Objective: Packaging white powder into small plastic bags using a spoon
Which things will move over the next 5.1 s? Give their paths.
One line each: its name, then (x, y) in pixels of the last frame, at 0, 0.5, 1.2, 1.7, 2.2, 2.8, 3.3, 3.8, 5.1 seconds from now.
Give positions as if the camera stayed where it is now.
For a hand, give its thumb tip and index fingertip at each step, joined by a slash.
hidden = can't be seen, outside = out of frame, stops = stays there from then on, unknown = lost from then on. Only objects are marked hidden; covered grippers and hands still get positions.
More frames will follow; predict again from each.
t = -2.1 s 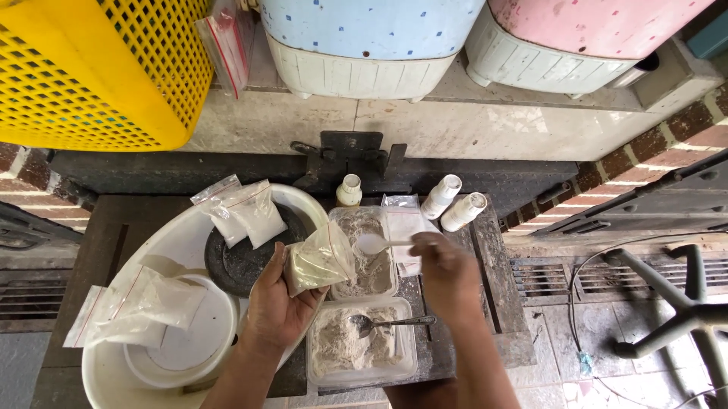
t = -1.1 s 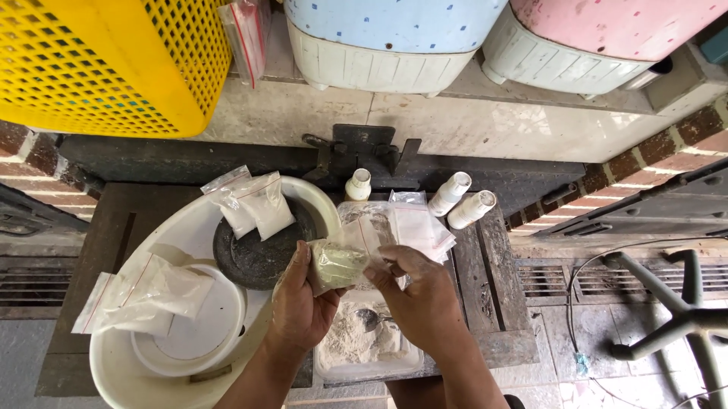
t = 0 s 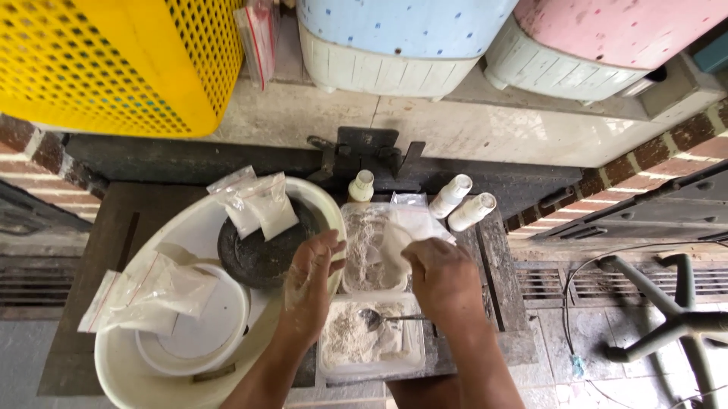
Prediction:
small zip bag of pale powder: (397, 247) (392, 256) (408, 239) (398, 247) (376, 268) (340, 254) (321, 254) stops
white plastic spoon: hidden hidden hidden hidden hidden (394, 262) (385, 258) (388, 245) (400, 236)
left hand: (327, 251)/(340, 236) (374, 284)/(376, 281) (363, 313)/(378, 293) (324, 337)/(370, 298) (383, 339)/(364, 324) (303, 249)/(336, 249) (284, 242)/(305, 234) (286, 245)/(298, 239) (285, 242)/(301, 242)
right hand: (417, 252)/(406, 257) (407, 256)/(406, 258) (426, 244)/(428, 243) (416, 242)/(419, 245) (393, 268)/(391, 274) (433, 241)/(436, 237) (409, 250)/(412, 251) (405, 242)/(399, 240) (471, 235)/(458, 241)

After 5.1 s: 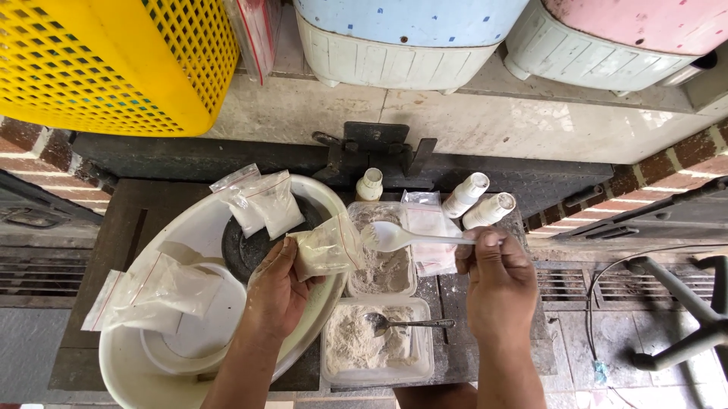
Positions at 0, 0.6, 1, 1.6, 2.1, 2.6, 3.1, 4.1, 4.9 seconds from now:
small zip bag of pale powder: (329, 249) (333, 251) (336, 247) (346, 251) (335, 250) stops
white plastic spoon: (409, 237) (396, 244) (376, 250) (389, 250) (413, 246) (409, 242) (404, 245) (420, 239) (423, 234)
left hand: (291, 241)/(306, 241) (296, 242)/(304, 248) (292, 240)/(312, 240) (304, 244)/(322, 235) (295, 242)/(315, 234) (297, 241)/(314, 235) (299, 242)/(316, 237) (301, 244)/(313, 244) (297, 242)/(313, 237)
right hand: (487, 238)/(472, 245) (457, 243)/(438, 251) (414, 262)/(401, 258) (437, 259)/(421, 255) (467, 254)/(445, 248) (439, 245)/(425, 238) (433, 243)/(421, 239) (490, 235)/(471, 243) (471, 243)/(459, 240)

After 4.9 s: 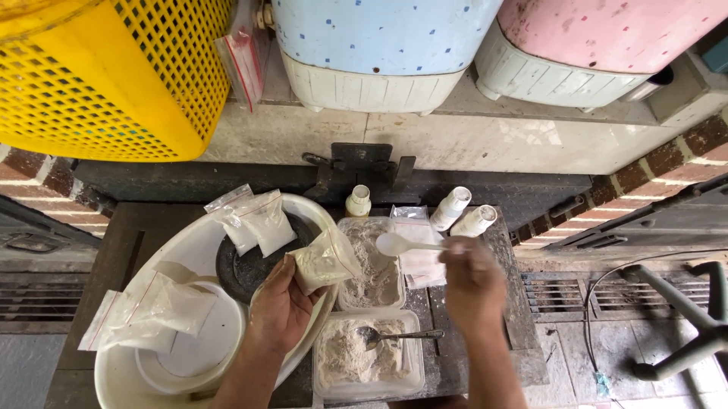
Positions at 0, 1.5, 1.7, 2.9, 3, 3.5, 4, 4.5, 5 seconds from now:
white plastic spoon: (409, 245) (394, 251) (381, 262) (411, 257) (418, 251) (410, 251) (395, 255) (392, 253) (391, 250)
left hand: (289, 257)/(305, 252) (300, 260)/(306, 277) (299, 259)/(310, 256) (294, 259)/(306, 256) (295, 258)/(306, 256) (297, 259)/(308, 255) (297, 260)/(311, 254) (290, 257)/(304, 251) (289, 257)/(304, 249)
right hand: (456, 253)/(444, 250) (445, 256)/(432, 265) (434, 272)/(422, 274) (450, 254)/(438, 248) (467, 248)/(452, 246) (475, 245)/(460, 259) (443, 267)/(436, 264) (421, 258)/(406, 250) (417, 255)/(404, 249)

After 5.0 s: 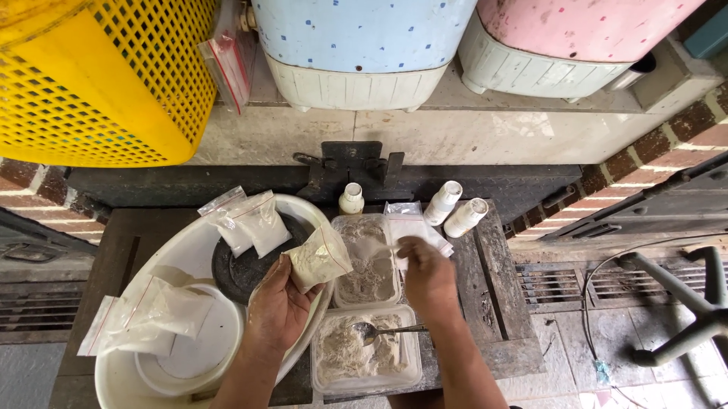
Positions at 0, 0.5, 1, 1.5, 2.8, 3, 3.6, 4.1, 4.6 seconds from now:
white plastic spoon: (384, 247) (386, 243) (395, 242) (407, 249) (389, 244) (384, 245) (404, 243) (363, 262) (381, 256)
right hand: (411, 251)/(398, 245) (416, 247)/(401, 242) (435, 240)/(423, 236) (471, 238)/(459, 251) (421, 251)/(409, 242) (414, 250)/(401, 244) (465, 235)/(448, 244) (410, 270)/(395, 268) (417, 254)/(404, 247)

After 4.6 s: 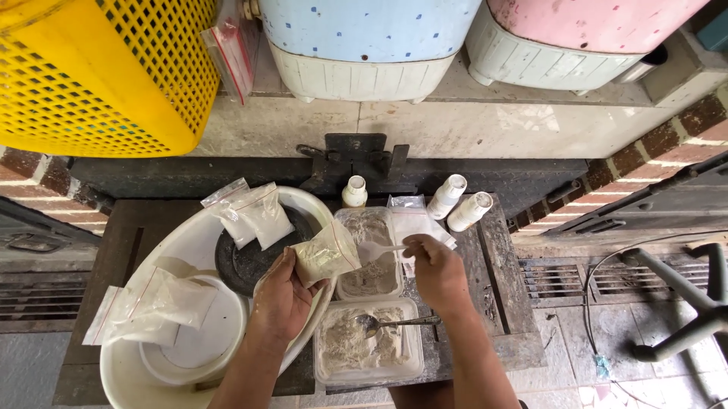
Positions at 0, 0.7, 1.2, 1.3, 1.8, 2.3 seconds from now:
white plastic spoon: (384, 249) (405, 237) (392, 243) (382, 248) (386, 247) (377, 239)
right hand: (420, 248)/(407, 241) (459, 235)/(443, 237) (445, 241)/(430, 245) (429, 256)/(413, 256) (429, 255)/(411, 245) (403, 250)/(392, 242)

